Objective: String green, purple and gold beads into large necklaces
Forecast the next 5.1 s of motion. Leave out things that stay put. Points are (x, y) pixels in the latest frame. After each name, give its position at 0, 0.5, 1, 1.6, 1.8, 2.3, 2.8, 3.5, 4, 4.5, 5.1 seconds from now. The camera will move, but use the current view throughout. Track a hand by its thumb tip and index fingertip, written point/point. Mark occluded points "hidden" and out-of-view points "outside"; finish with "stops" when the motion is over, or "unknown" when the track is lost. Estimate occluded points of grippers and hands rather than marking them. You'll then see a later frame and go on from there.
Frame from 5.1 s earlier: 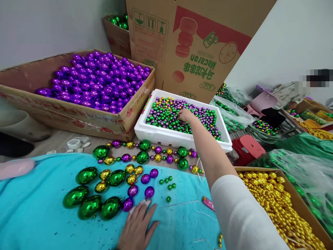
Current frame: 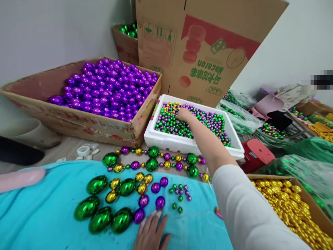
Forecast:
medium purple bead: (138, 216) (138, 216) (138, 216) (138, 216) (138, 216) (138, 216) (138, 216) (138, 216) (138, 216) (145, 217) (155, 217)
small green bead: hidden hidden hidden hidden hidden hidden (177, 216) (172, 218) (170, 219) outside outside
long needle with white thread: (195, 214) (195, 214) (195, 214) (207, 221) (215, 231) (216, 239) outside outside outside (194, 247) (187, 249)
left hand: (164, 229)/(167, 214) (169, 233)/(166, 214) (169, 234)/(166, 214) (169, 233)/(166, 214) (169, 232)/(166, 215) (183, 217)/(181, 207) (175, 217)/(179, 211) (171, 219)/(173, 211) (170, 223)/(170, 208) (151, 223)/(147, 205) (153, 218)/(154, 217)
right hand: (176, 117)/(176, 115) (177, 196)/(177, 194) (208, 199)/(204, 193) (215, 221)/(210, 220) (223, 231)/(219, 234) outside outside outside outside outside outside

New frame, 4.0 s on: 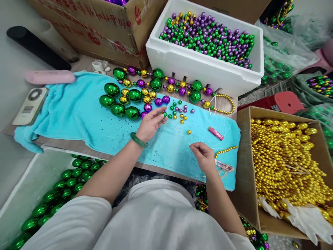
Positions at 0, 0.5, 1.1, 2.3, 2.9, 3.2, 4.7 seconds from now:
large green bead: (133, 113) (133, 113) (133, 113) (133, 113) (133, 113) (133, 113) (150, 116)
medium purple bead: (144, 115) (148, 114) (154, 113) (199, 130) (183, 134) (183, 135) (177, 136)
small green bead: (165, 115) (187, 141) (184, 144) (201, 139) (189, 141) (188, 143) (184, 143)
small gold bead: (189, 132) (189, 132) (189, 132) hidden (167, 111) (167, 112) (172, 132)
long needle with white thread: (185, 140) (183, 135) (176, 134) hidden (176, 123) (175, 125) (164, 127)
left hand: (165, 116)/(167, 108) (152, 119)/(150, 109) (152, 111)/(153, 111) (190, 135)/(193, 136) (167, 111)/(170, 107) (167, 112)/(168, 105) (155, 124)/(150, 107)
right hand: (192, 147)/(189, 148) (190, 144)/(189, 146) (188, 148)/(186, 150) (203, 144)/(201, 145) (192, 145)/(191, 146) (192, 145)/(190, 147) (187, 145)/(187, 148)

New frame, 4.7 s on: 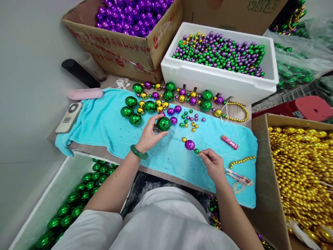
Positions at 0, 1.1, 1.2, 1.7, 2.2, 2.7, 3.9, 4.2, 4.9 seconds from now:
large green bead: (164, 124) (175, 132) (176, 132) (175, 131) (170, 129) (165, 125) (193, 153) stops
medium purple bead: (189, 144) (190, 145) (191, 144) (191, 144) (188, 143) (201, 148) hidden hidden (198, 144)
small gold bead: (184, 140) (185, 140) (186, 140) (185, 140) (183, 140) hidden hidden hidden (189, 147)
long needle with white thread: (177, 135) hidden hidden hidden (180, 138) (183, 140) (162, 121) (192, 138) (204, 132)
left hand: (168, 132)/(164, 117) (175, 136)/(172, 121) (176, 138)/(173, 121) (174, 136)/(174, 123) (166, 128)/(171, 119) (163, 124)/(166, 119) (162, 117)/(170, 120) (184, 118)/(187, 119) (203, 112)/(204, 111)
right hand: (200, 154)/(199, 156) (199, 153)/(198, 154) (200, 152)/(199, 154) (199, 152)/(199, 153) (197, 150)/(195, 147) (192, 144)/(189, 144) (183, 143)/(182, 145) (195, 145)/(194, 146) (205, 144)/(203, 144)

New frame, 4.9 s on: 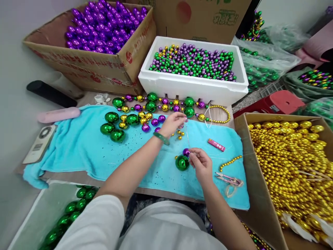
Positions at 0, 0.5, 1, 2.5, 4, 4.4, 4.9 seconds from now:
medium gold bead: hidden hidden hidden (137, 126) (180, 139) (185, 136) (188, 138)
small light purple bead: hidden (161, 118) (160, 118) (174, 155) (185, 147) (190, 143) (194, 146)
long needle with white thread: (188, 140) (180, 143) (180, 144) (162, 145) (171, 133) (173, 131) (180, 132)
left hand: (186, 120)/(186, 119) (160, 117)/(163, 114) (158, 122)/(159, 116) (133, 126)/(138, 119) (164, 135)/(166, 134) (163, 134)/(165, 133) (169, 136)/(171, 132)
right hand: (190, 153)/(189, 152) (188, 155)/(187, 155) (186, 154)/(185, 155) (178, 158)/(177, 160) (187, 150)/(187, 152) (192, 147)/(192, 148) (196, 149)/(196, 151)

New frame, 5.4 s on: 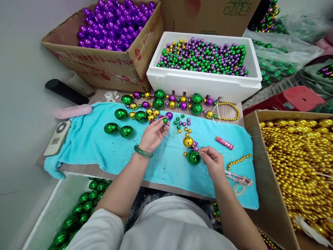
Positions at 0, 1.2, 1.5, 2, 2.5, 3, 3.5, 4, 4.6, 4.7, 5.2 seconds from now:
medium purple bead: (166, 127) (166, 127) (166, 127) (166, 127) (166, 130) (159, 121) (159, 122) (163, 127) (147, 136) (143, 138) (133, 145)
medium gold bead: (188, 142) (184, 143) (184, 142) (184, 140) (188, 141) (183, 143) (182, 144) (183, 143) (174, 148) (172, 149) (165, 153)
small light purple bead: (196, 148) (192, 149) (192, 148) (191, 148) (195, 146) (191, 149) (190, 150) (190, 149) (180, 153) (177, 155) (171, 158)
small green bead: (165, 120) (163, 122) (163, 122) (178, 132) (183, 134) (176, 138) (175, 138) (176, 137) (168, 144) (166, 144) (160, 148)
long needle with white thread: (177, 131) (174, 133) (174, 133) (175, 130) (175, 126) (169, 132) (168, 132) (171, 134) hidden hidden hidden
left hand: (165, 122)/(167, 118) (162, 121)/(163, 123) (162, 121)/(163, 124) (176, 132)/(175, 131) (172, 132)/(168, 127) (155, 119)/(157, 118) (155, 120)/(156, 120) (166, 130)/(159, 122) (152, 145)/(141, 131) (149, 148)/(136, 133) (139, 154)/(125, 140)
right hand: (200, 152)/(199, 153) (196, 152)/(196, 154) (196, 152)/(195, 153) (194, 151)/(193, 152) (197, 151)/(197, 153) (194, 153)/(194, 155) (194, 153)/(193, 155) (193, 153)/(193, 154) (181, 157)/(183, 158) (179, 157)/(181, 158) (170, 162)/(173, 160)

